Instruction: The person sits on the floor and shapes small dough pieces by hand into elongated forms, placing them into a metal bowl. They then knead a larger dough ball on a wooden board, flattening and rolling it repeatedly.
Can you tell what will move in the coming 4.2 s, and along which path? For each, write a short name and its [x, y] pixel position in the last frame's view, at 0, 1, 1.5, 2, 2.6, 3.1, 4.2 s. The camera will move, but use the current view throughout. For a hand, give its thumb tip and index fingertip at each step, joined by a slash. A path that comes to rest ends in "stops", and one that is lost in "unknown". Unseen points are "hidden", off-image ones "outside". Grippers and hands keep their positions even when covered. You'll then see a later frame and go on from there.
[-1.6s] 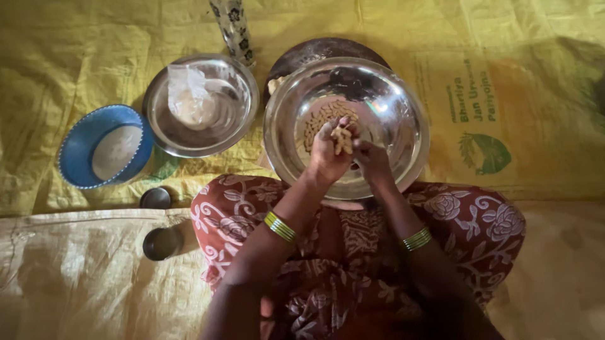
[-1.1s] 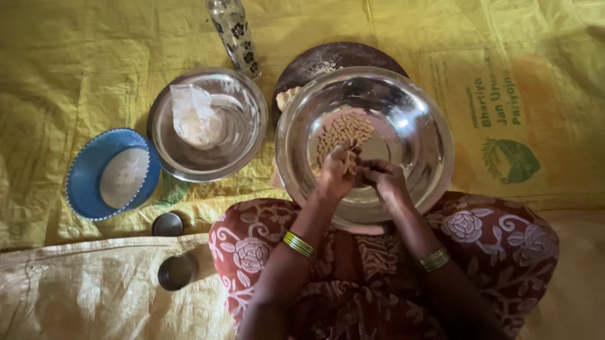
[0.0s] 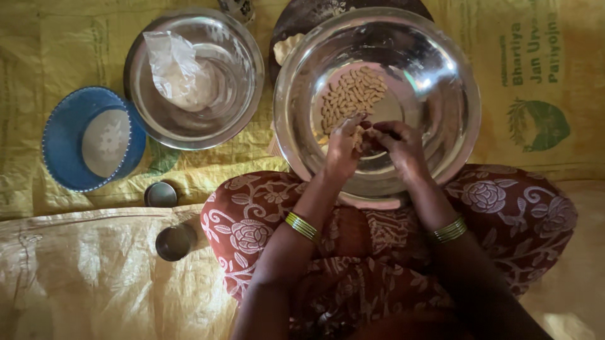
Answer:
handful of small dough pieces: [359, 138] [340, 117] [351, 124] [359, 138] [356, 131] [350, 128] [349, 121]
left hand: [356, 117]/[367, 115] [325, 103]/[335, 97] [343, 104]/[351, 102] [359, 118]/[361, 121] [349, 115]/[363, 121] [340, 107]/[355, 112] [344, 107]/[347, 107]
right hand: [376, 133]/[375, 127] [399, 76]/[404, 73] [399, 83]/[398, 81] [388, 116]/[386, 111] [364, 127]/[363, 119] [358, 128]/[356, 119] [397, 83]/[399, 77]

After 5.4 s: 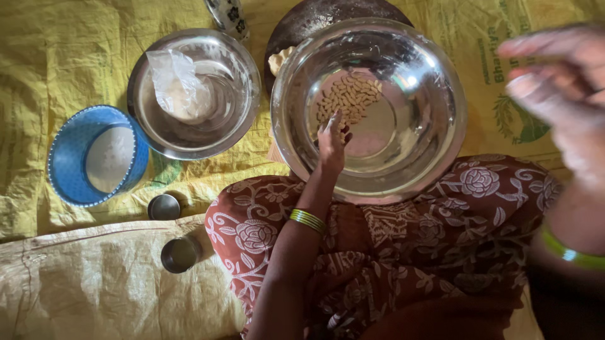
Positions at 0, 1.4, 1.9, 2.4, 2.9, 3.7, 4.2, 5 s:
handful of small dough pieces: [342, 132] [340, 135] [345, 136] [346, 130] [349, 126] [355, 107] [353, 111] [358, 113]
left hand: [336, 115]/[340, 114] [334, 119]/[338, 119] [335, 122]/[343, 119] [337, 118]/[350, 111] [338, 106]/[354, 103] [328, 94]/[358, 90] [323, 95]/[350, 94] [353, 108]/[358, 108]
right hand: [511, 80]/[509, 58] [371, 126]/[365, 113] [375, 125]/[369, 109] [367, 129]/[363, 112] [363, 129]/[361, 111] [367, 108]/[368, 86] [403, 86]/[394, 85] [373, 118]/[371, 113]

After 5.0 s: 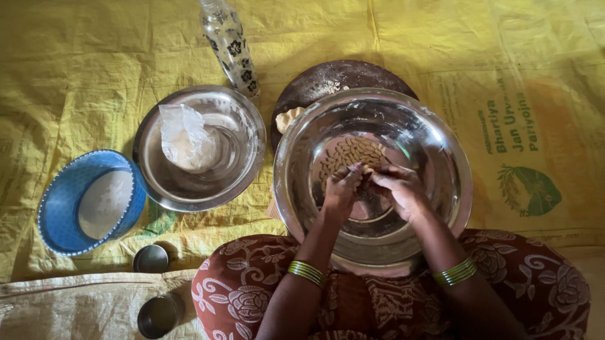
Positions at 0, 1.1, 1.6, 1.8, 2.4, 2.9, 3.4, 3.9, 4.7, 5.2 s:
handful of small dough pieces: [362, 173] [351, 167] [351, 166] [352, 166] [350, 166] [350, 166] [350, 166] [350, 167] [350, 175] [349, 177]
left hand: [357, 168]/[362, 167] [344, 162]/[349, 160] [344, 161]/[348, 160] [345, 162]/[349, 161] [343, 162]/[347, 160] [343, 162]/[348, 162] [342, 162]/[347, 161] [343, 162]/[347, 160] [347, 164]/[350, 164] [351, 167]/[354, 168]
right hand: [376, 179]/[375, 174] [375, 168]/[383, 163] [381, 166]/[380, 157] [377, 170]/[381, 162] [376, 174]/[378, 166] [382, 167]/[379, 159] [379, 168]/[377, 160] [385, 167]/[386, 162] [381, 163]/[381, 151] [374, 164]/[374, 158]

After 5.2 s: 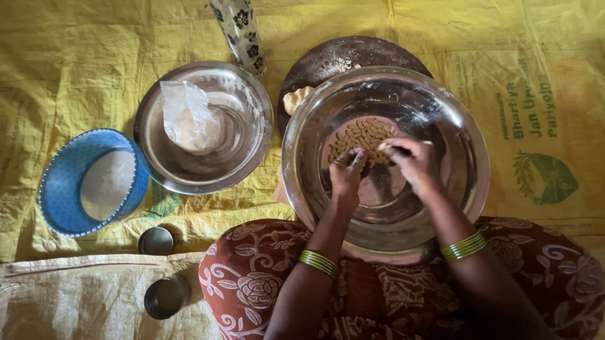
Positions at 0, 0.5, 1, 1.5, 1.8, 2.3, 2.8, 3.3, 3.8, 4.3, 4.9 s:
handful of small dough pieces: [360, 162] [365, 166] stops
left hand: [363, 152]/[366, 153] [377, 161]/[376, 156] [366, 156]/[367, 156] [369, 158]/[370, 159] [372, 161]/[371, 159] [368, 158]/[369, 157] [367, 157]/[371, 158] [365, 164]/[370, 157] [366, 160]/[371, 155] [366, 160]/[371, 155] [358, 153]/[365, 154]
right hand: [388, 150]/[387, 143] [380, 163]/[380, 153] [390, 163]/[394, 158] [391, 158]/[394, 153] [380, 166]/[376, 155] [398, 156]/[399, 147] [400, 144]/[399, 139] [392, 169]/[373, 151] [408, 136]/[412, 131] [407, 148]/[399, 138] [387, 166]/[370, 152]

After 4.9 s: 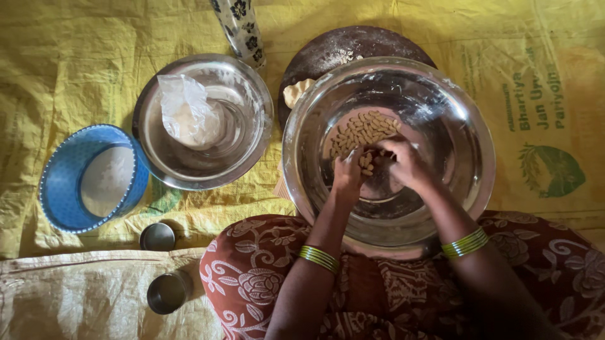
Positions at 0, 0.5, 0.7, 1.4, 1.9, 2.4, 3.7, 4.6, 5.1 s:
left hand: [359, 146]/[366, 148] [363, 147]/[368, 146] [372, 151]/[374, 146] [370, 154]/[371, 150] [372, 153]/[371, 147] [368, 153]/[368, 149] [372, 154]/[369, 149] [366, 150]/[369, 148] [353, 142]/[367, 145]
right hand: [388, 160]/[371, 145] [410, 138]/[412, 131] [393, 157]/[391, 148] [404, 130]/[406, 124] [393, 159]/[383, 146] [422, 130]/[427, 124] [374, 164]/[374, 152] [406, 145]/[406, 136] [413, 136]/[411, 129]

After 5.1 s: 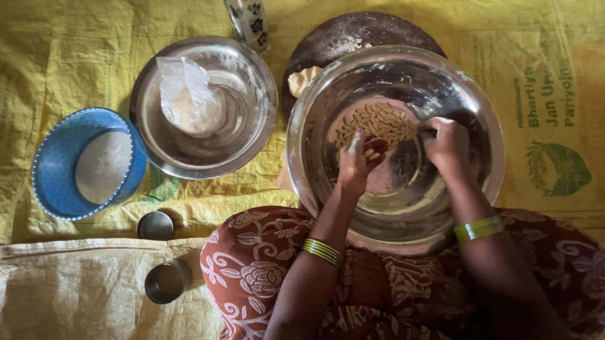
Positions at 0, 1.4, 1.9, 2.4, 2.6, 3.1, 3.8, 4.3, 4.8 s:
large steel bowl: [395, 148] [395, 148] [395, 148] [395, 148] [395, 148] [395, 148] [395, 167] [401, 158] [409, 105]
left hand: [359, 133]/[373, 136] [351, 132]/[365, 137] [345, 130]/[366, 133] [315, 129]/[330, 120] [317, 128]/[334, 120] [315, 133]/[332, 122] [328, 156]/[328, 154] [316, 174]/[308, 160] [311, 170]/[324, 141]
right hand: [420, 128]/[419, 121] [410, 143]/[407, 132] [387, 153]/[374, 142] [403, 145]/[400, 137] [400, 150]/[396, 139] [402, 146]/[402, 143] [493, 142]/[506, 139] [474, 155]/[478, 151] [471, 148]/[473, 154]

